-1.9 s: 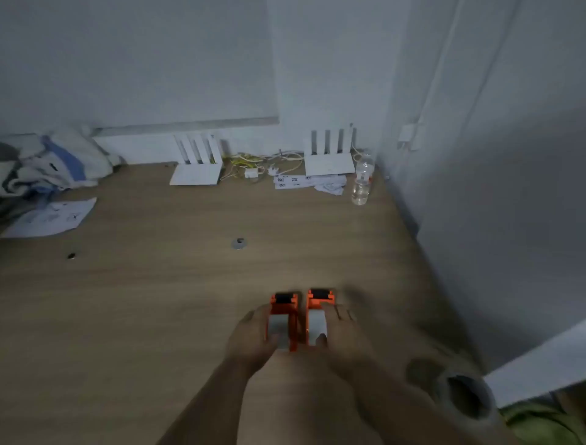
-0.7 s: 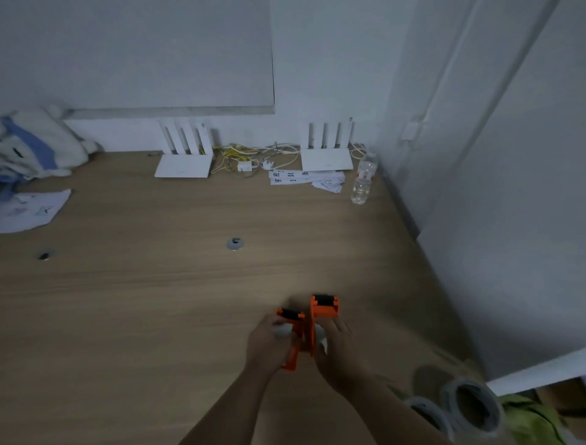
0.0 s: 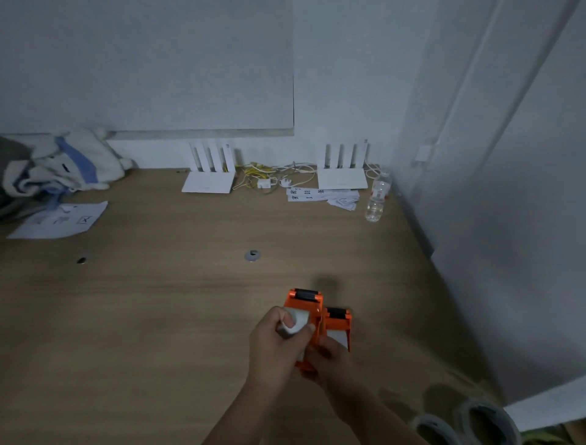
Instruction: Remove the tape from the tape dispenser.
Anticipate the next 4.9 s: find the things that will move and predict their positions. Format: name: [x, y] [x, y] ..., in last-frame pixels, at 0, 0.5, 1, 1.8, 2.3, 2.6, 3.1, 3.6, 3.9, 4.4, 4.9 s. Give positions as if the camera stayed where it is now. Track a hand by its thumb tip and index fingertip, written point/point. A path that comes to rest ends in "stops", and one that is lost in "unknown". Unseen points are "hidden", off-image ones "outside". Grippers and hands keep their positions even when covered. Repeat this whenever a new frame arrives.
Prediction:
orange tape dispenser: [305, 323] [303, 336] [303, 337] [303, 336] [298, 345] [294, 348] [290, 352] [290, 349] [289, 349] [306, 365] [306, 365]
orange tape dispenser: [338, 330] [338, 330] [338, 330] [338, 330] [338, 330] [338, 330] [338, 330] [330, 324] [330, 328] [319, 307] [321, 308]
thin whitish tape roll: [294, 323] [293, 328] [304, 329] [349, 329] [398, 343] stops
thin whitish tape roll: [337, 339] [337, 339] [337, 339] [337, 339] [337, 339] [337, 339] [337, 339] [332, 335] [333, 341] [322, 321] [320, 318]
left hand: [309, 327]/[289, 331] [308, 316]/[283, 326] [300, 313]/[294, 322] [290, 314]/[290, 330] [284, 330]/[290, 342] [283, 333]/[280, 352] [282, 347]/[277, 365] [285, 371]/[286, 374] [284, 367]/[283, 361] [306, 322]/[316, 325] [318, 304]/[323, 316]
right hand: [306, 349]/[296, 345] [317, 330]/[312, 324] [310, 322]/[303, 321] [354, 327]/[357, 341] [392, 349]/[388, 341] [387, 349]/[386, 345] [359, 356]/[356, 343] [338, 343]/[335, 345] [338, 347]/[334, 343] [324, 318]/[323, 329] [338, 308]/[331, 315]

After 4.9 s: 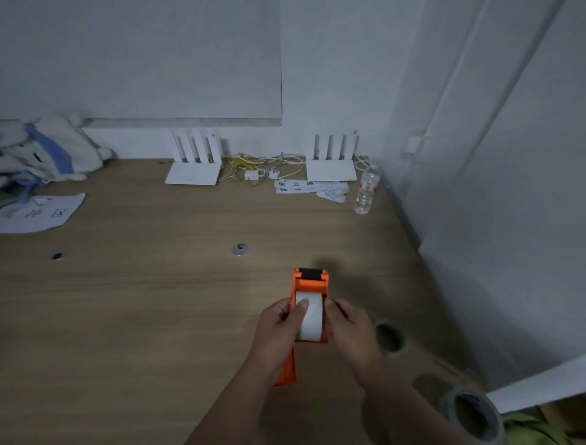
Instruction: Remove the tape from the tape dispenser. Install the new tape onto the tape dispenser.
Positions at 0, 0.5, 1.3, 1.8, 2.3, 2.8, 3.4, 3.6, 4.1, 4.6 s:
orange tape dispenser: [310, 306] [316, 312] [319, 315] [328, 317] [338, 319] [340, 319] [336, 324] [332, 331] [335, 332] [333, 343]
thin whitish tape roll: [309, 316] [312, 311] [321, 314] [388, 321] [433, 322] [430, 337] stops
left hand: [308, 299]/[312, 311] [306, 291]/[315, 308] [320, 302]/[325, 306] [322, 303]/[327, 314] [328, 307]/[333, 316] [328, 310]/[337, 319] [333, 314]/[341, 322] [329, 315]/[331, 327] [335, 337]/[339, 335] [336, 350]/[335, 351]
right hand: [327, 303]/[320, 310] [328, 336]/[321, 341] [325, 304]/[321, 303] [396, 321]/[399, 329] [430, 333]/[423, 325] [431, 349]/[422, 341] [342, 344]/[342, 357] [338, 359]/[339, 365] [346, 363]/[345, 367] [342, 377]/[342, 375]

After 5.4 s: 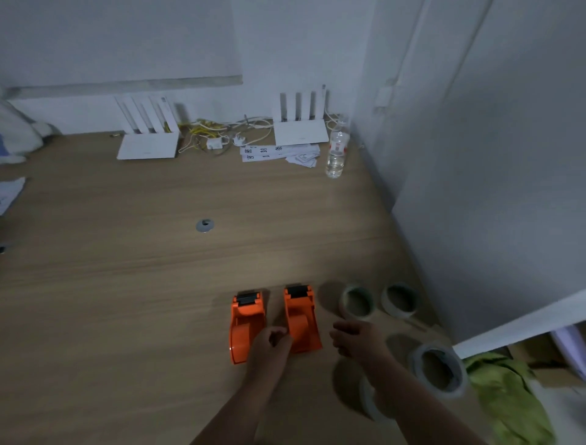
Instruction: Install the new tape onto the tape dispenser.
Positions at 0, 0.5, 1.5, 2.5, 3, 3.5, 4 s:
full clear tape roll: [377, 398] [377, 398] [393, 396] [335, 330] [269, 331] [255, 331] [253, 335]
left hand: [291, 335]/[290, 329] [330, 332]/[333, 335] [327, 366]/[334, 369] [271, 313]/[280, 313] [226, 337]/[230, 342] [242, 337]/[251, 341] [244, 326]/[258, 330]
right hand: [331, 334]/[333, 328] [364, 343]/[366, 339] [363, 398]/[367, 389] [341, 325]/[334, 329] [289, 325]/[283, 326] [274, 332]/[267, 322] [277, 328]/[266, 326]

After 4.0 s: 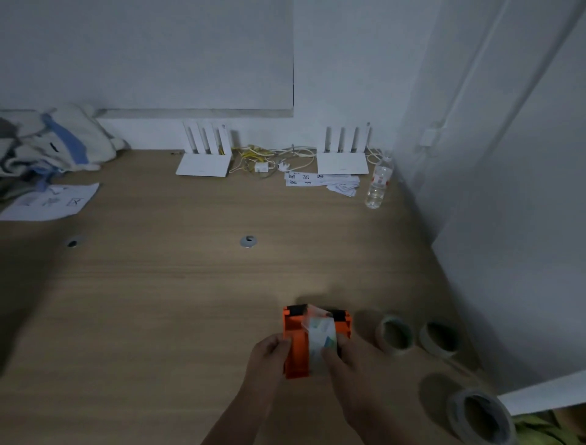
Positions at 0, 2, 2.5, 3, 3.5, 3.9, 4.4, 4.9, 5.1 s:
orange tape dispenser: [297, 340] [314, 324] [304, 335] [301, 327] [304, 321] [304, 318] [301, 323] [304, 312] [303, 310]
full clear tape roll: [321, 342] [309, 339] [301, 342] [291, 339] [295, 333] [297, 332] [296, 341] [297, 333] [296, 332]
left hand: [287, 340]/[300, 346] [321, 351]/[315, 325] [315, 364]/[311, 339] [314, 353]/[301, 331] [316, 343]/[303, 325] [320, 343]/[306, 325] [322, 360]/[303, 339] [319, 349]/[307, 333] [317, 349]/[306, 334]
right hand: [324, 345]/[314, 342] [319, 330]/[318, 323] [301, 293]/[301, 294] [298, 272]/[298, 280] [304, 255]/[308, 268] [304, 253]/[310, 270] [313, 241]/[318, 249] [315, 226]/[319, 239] [316, 232]/[318, 241]

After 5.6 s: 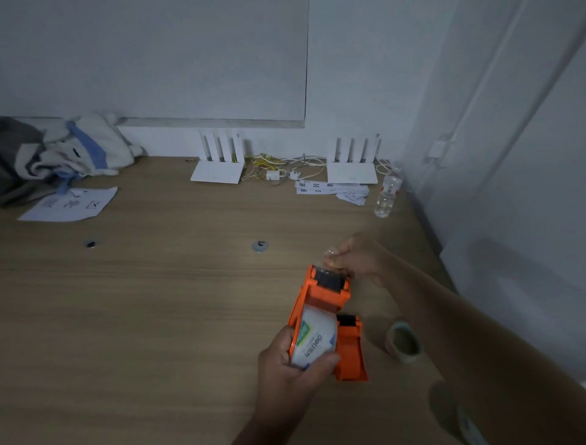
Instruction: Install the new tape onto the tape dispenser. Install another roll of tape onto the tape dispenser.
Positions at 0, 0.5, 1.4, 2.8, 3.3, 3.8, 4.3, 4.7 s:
orange tape dispenser: [320, 314] [317, 320] [312, 314] [299, 345] [293, 343] [287, 342] stops
full clear tape roll: [314, 337] [309, 342] [299, 326] [291, 357] [285, 358] stops
full clear tape roll: [470, 428] [470, 428] [470, 428] [470, 428] [470, 428] [470, 428] [470, 428] [503, 422]
left hand: [338, 359]/[324, 337] [330, 360]/[321, 349] [310, 327]/[303, 325] [278, 360]/[273, 347] [277, 341]/[268, 329] [387, 343]/[385, 333] [462, 380]/[463, 372] [443, 384]/[447, 379]
right hand: [323, 259]/[327, 265] [330, 265]/[327, 278] [311, 345]/[303, 332] [301, 357]/[309, 352] [304, 340]/[314, 327] [408, 346]/[415, 340] [501, 407]/[504, 414] [474, 425]/[475, 419]

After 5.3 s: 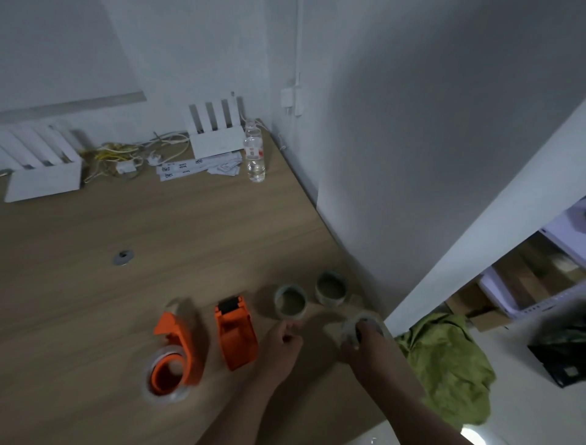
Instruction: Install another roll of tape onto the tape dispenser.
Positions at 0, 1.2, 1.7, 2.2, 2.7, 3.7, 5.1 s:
orange tape dispenser: [236, 333] [236, 333] [236, 332] [214, 325] [198, 314] [194, 311] [205, 336]
full clear tape roll: [363, 332] [245, 313] [247, 321] [233, 321] [214, 321] [184, 329] [188, 350]
left hand: [300, 337]/[304, 328] [221, 348]/[222, 349] [234, 336]/[242, 335] [207, 327]/[214, 327] [182, 322]/[192, 322] [194, 337]/[195, 326] [207, 365]/[197, 351]
right hand: [347, 337]/[354, 342] [249, 326]/[244, 325] [249, 313]/[248, 327] [240, 314]/[239, 331] [219, 315]/[221, 332] [200, 325]/[183, 331] [176, 280]/[188, 288]

